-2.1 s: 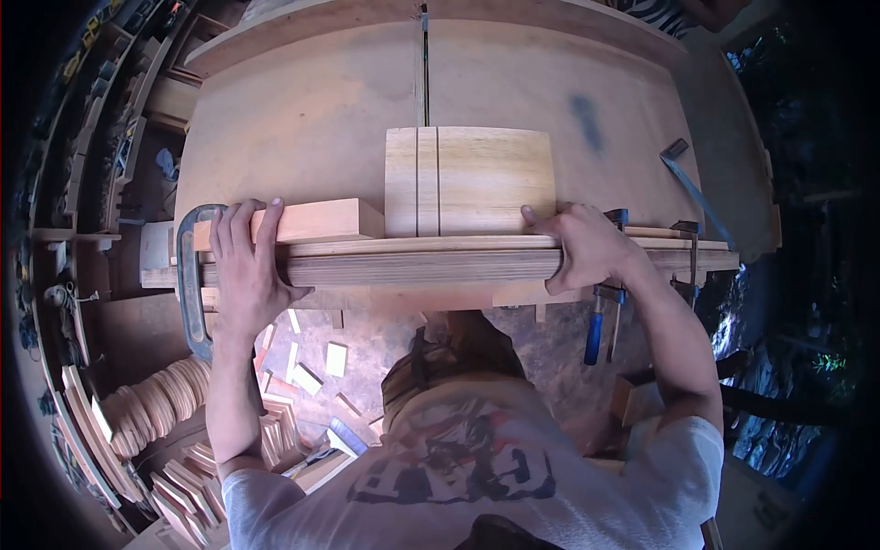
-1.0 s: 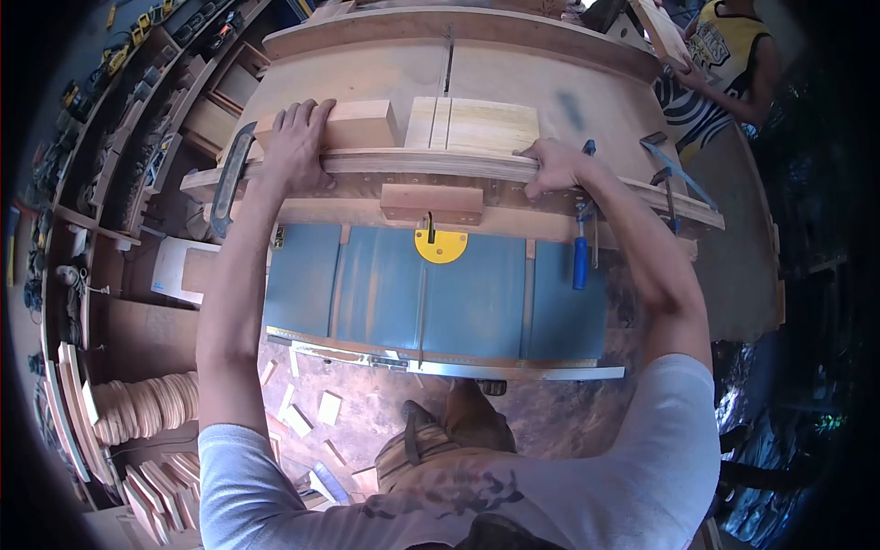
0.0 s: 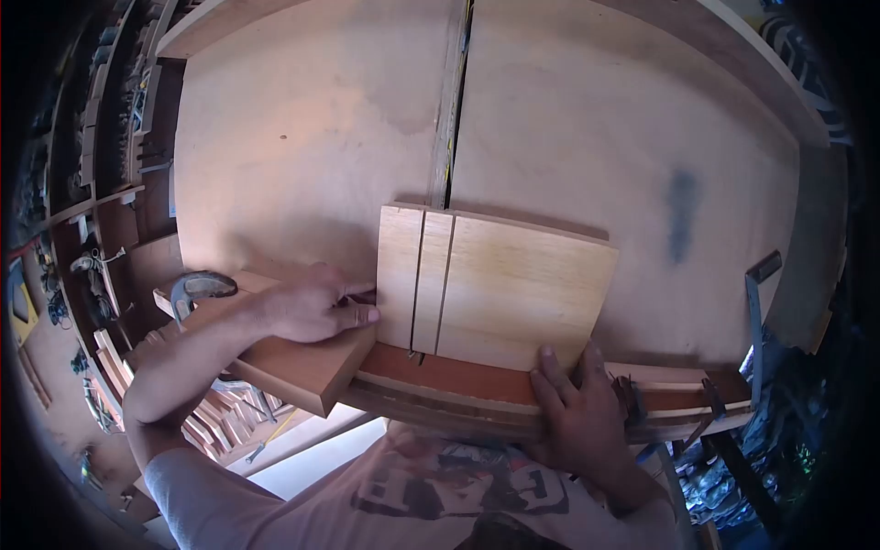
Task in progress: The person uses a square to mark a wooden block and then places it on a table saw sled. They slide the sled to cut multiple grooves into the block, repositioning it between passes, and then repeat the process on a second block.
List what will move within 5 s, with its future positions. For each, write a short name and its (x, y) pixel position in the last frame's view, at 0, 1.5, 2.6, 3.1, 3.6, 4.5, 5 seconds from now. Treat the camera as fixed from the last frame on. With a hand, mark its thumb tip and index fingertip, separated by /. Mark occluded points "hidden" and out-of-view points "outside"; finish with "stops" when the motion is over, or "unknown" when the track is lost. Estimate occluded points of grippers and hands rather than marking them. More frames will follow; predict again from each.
large wooden table saw sled: (451, 192) (451, 192) (454, 174) (475, 99) (489, 8) (447, 197) (439, 201)
pale yellow grooved wooden block: (488, 291) (488, 283) (483, 299) (515, 227) (554, 108) (491, 283) (493, 406)
left hand: (372, 314)/(375, 298) (368, 309)/(380, 281) (282, 380)/(260, 334) (274, 306)/(261, 232) (286, 164)/(287, 58) (289, 398)/(261, 382) (281, 388)/(250, 365)
right hand: (526, 437)/(539, 375) (529, 418)/(526, 379) (539, 422)/(536, 360) (570, 348)/(567, 259) (604, 229)/(596, 175) (560, 314)/(604, 238) (594, 443)/(614, 441)

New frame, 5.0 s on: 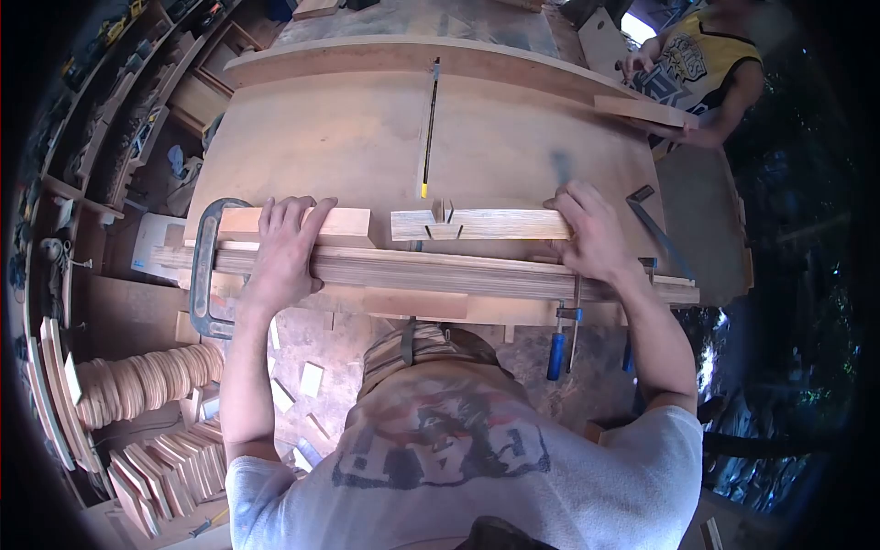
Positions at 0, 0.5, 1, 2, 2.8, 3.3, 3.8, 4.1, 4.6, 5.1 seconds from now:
pale yellow grooved wooden block: (481, 223) (520, 220) (494, 315) (456, 453) (454, 423) (469, 415) (526, 411) (527, 420) (539, 421) (724, 168)
left hand: (311, 277)/(331, 199) (311, 279)/(330, 198) (422, 345)/(417, 299) (411, 455)/(403, 412) (407, 437)/(430, 398) (407, 425)/(429, 389) (439, 421)/(461, 387) (439, 414)/(477, 386) (446, 411)/(492, 384) (618, 291)/(610, 177)
right hand: (549, 242)/(551, 208) (599, 248)/(594, 215) (582, 320)/(588, 281) (447, 463)/(446, 448) (453, 433)/(462, 406) (471, 432)/(464, 403) (509, 444)/(505, 419) (506, 450)/(504, 423) (527, 444)/(524, 415) (738, 210)/(757, 180)

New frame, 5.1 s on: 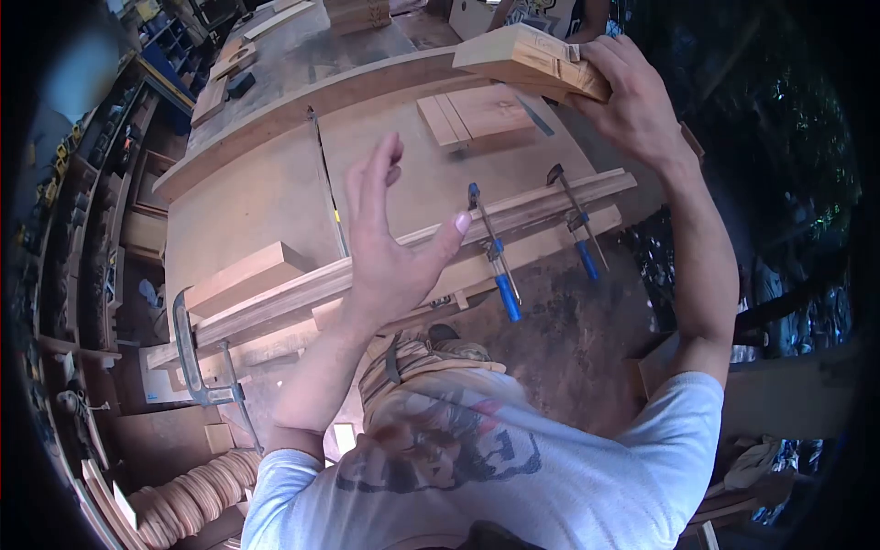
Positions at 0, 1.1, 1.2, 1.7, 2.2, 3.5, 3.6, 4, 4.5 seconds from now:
pale yellow grooved wooden block: (533, 63) (525, 25) (525, 25) (525, 25) hidden hidden hidden hidden hidden
pinkish grooved wooden block with a knot: (476, 117) (481, 122) (472, 128) (440, 157) (378, 207) (370, 219) stops
left hand: (464, 220)/(400, 138) (457, 157)/(419, 115) (445, 161)/(400, 135) (418, 186)/(393, 191) (367, 233)/(338, 243) (311, 228)/(304, 232) (312, 227)/(304, 232) (307, 225)/(298, 227) (300, 240)/(304, 234)
right hand: (577, 89)/(572, 50) (511, 78)/(517, 52) (495, 103)/(504, 78) (474, 157)/(477, 123) (422, 194)/(408, 155) (412, 195)/(401, 164) stops

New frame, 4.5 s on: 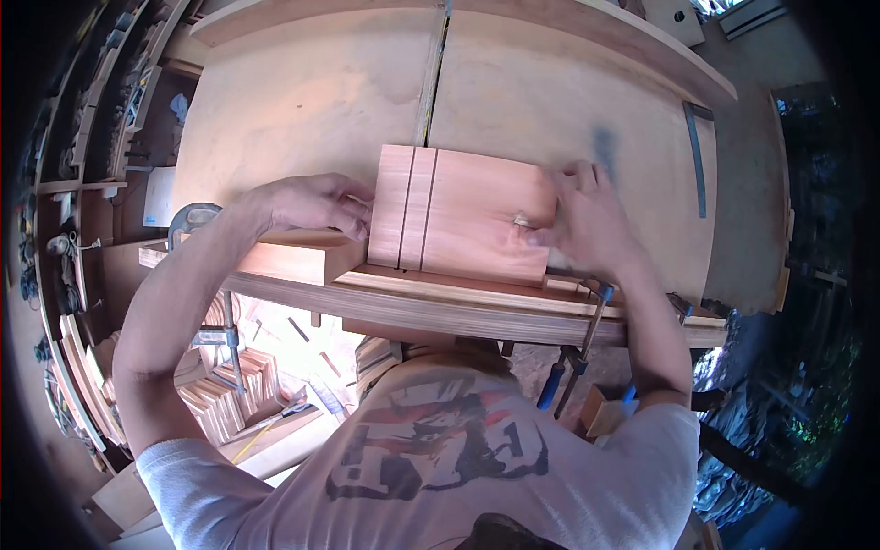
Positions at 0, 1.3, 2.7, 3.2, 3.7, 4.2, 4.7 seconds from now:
large wooden table saw sled: (432, 140) (439, 82) (429, 118) (421, 150) (421, 150) (423, 156) (443, 119)
pinkish grooved wooden block with a knot: (461, 214) (470, 128) (458, 190) (451, 226) (448, 225) (448, 226) (466, 201)
left hand: (357, 237)/(366, 199) (266, 202)/(276, 112) (265, 271)/(253, 199) (271, 315)/(254, 252) (269, 310)/(253, 246) (267, 304)/(262, 246) (266, 262)/(269, 196)
right hand: (533, 247)/(543, 172) (529, 230)/(525, 190) (498, 300)/(502, 247) (518, 266)/(545, 192) (499, 340)/(511, 246) (511, 349)/(497, 290) (529, 316)/(520, 267)

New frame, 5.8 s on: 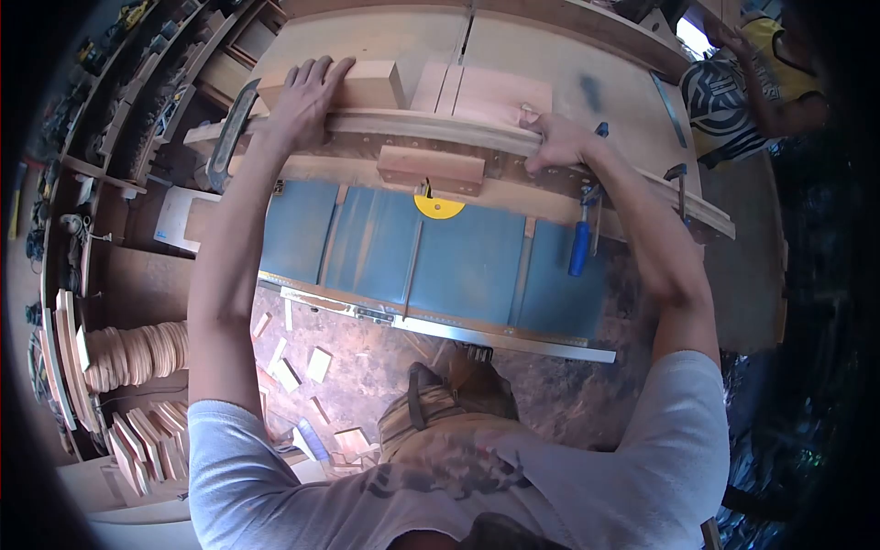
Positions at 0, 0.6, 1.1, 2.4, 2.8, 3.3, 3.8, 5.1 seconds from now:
large wooden table saw sled: (458, 71) (429, 168) (430, 168) (430, 168) (441, 97) (455, 26) (449, 51) (432, 115)
pinkish grooved wooden block with a knot: (483, 96) (432, 227) (440, 228) (437, 188) (456, 104) (473, 30) (470, 65) (457, 188)
left hand: (320, 130)/(350, 57) (265, 294)/(256, 218) (285, 286)/(284, 195) (251, 256)/(266, 170) (282, 153)/(312, 73) (335, 58)/(365, 1) (312, 97)/(338, 37) (386, 177)/(371, 182)
right hand: (533, 171)/(525, 139) (481, 337)/(489, 269) (506, 254)/(503, 175) (495, 299)/(475, 230) (518, 182)/(491, 138) (522, 79)/(508, 58) (518, 132)/(505, 100) (501, 245)/(494, 234)

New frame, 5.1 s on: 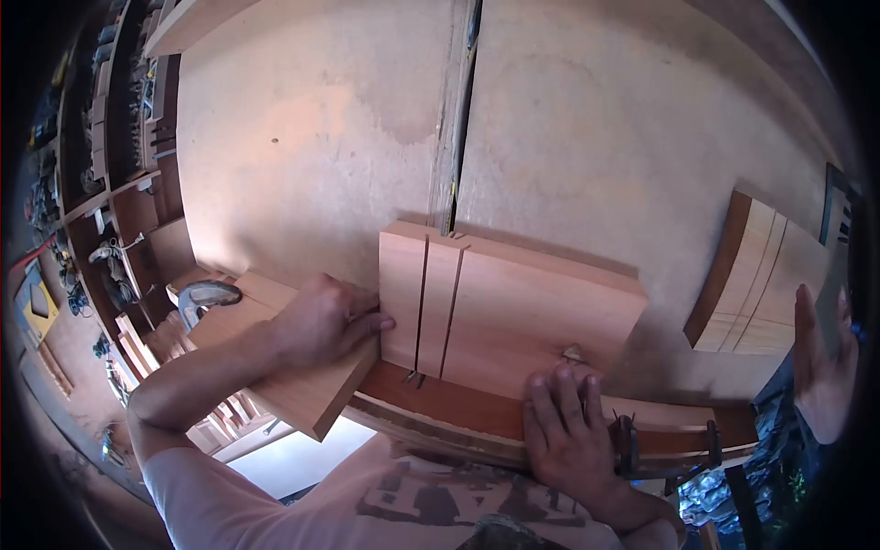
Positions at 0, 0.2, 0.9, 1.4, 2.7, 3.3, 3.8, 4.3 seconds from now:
large wooden table saw sled: (458, 192) (458, 192) (458, 192) (458, 192) (458, 192) (455, 178) outside outside
pinkish grooved wooden block with a knot: (502, 313) (502, 311) (501, 313) (500, 312) (498, 312) (489, 327) (563, 85) (584, 48)
left hand: (389, 323)/(371, 320) (388, 323)/(371, 321) (380, 329)/(367, 322) (379, 327)/(370, 320) (297, 398)/(248, 361) (286, 369)/(244, 355) (242, 205)/(176, 84) (238, 173)/(188, 52)
right hand: (533, 431)/(534, 404) (533, 430)/(533, 403) (534, 433)/(534, 402) (535, 438)/(533, 405) (541, 451)/(541, 396) (549, 439)/(538, 385) (650, 295)/(638, 154) (661, 261)/(648, 145)

